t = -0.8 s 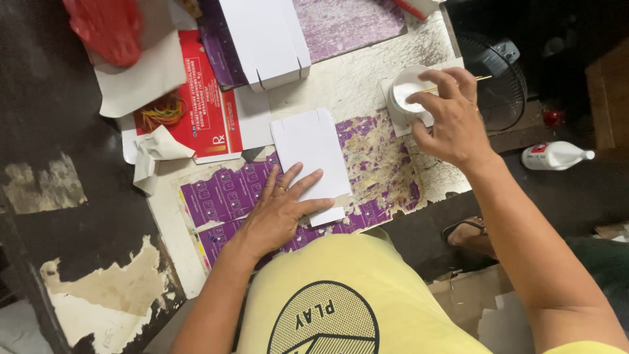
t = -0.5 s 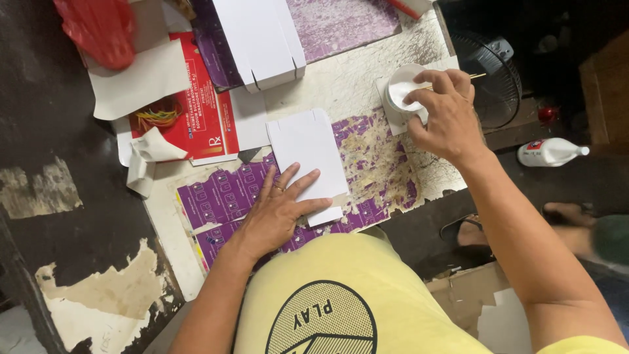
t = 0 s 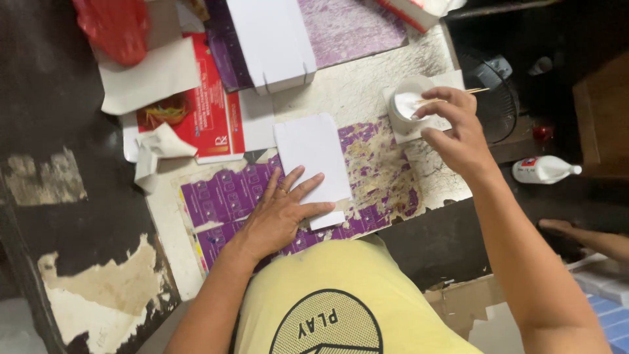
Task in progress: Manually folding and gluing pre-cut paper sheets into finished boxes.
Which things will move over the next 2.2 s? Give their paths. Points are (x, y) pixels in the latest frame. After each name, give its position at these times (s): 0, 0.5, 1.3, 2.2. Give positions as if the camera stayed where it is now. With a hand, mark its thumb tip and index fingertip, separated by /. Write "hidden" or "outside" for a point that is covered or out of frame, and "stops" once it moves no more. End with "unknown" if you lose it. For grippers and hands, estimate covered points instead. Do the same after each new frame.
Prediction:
right hand: (425, 138)/(418, 125) (366, 224)/(348, 206) (362, 221)/(340, 208) (369, 237)/(346, 223)

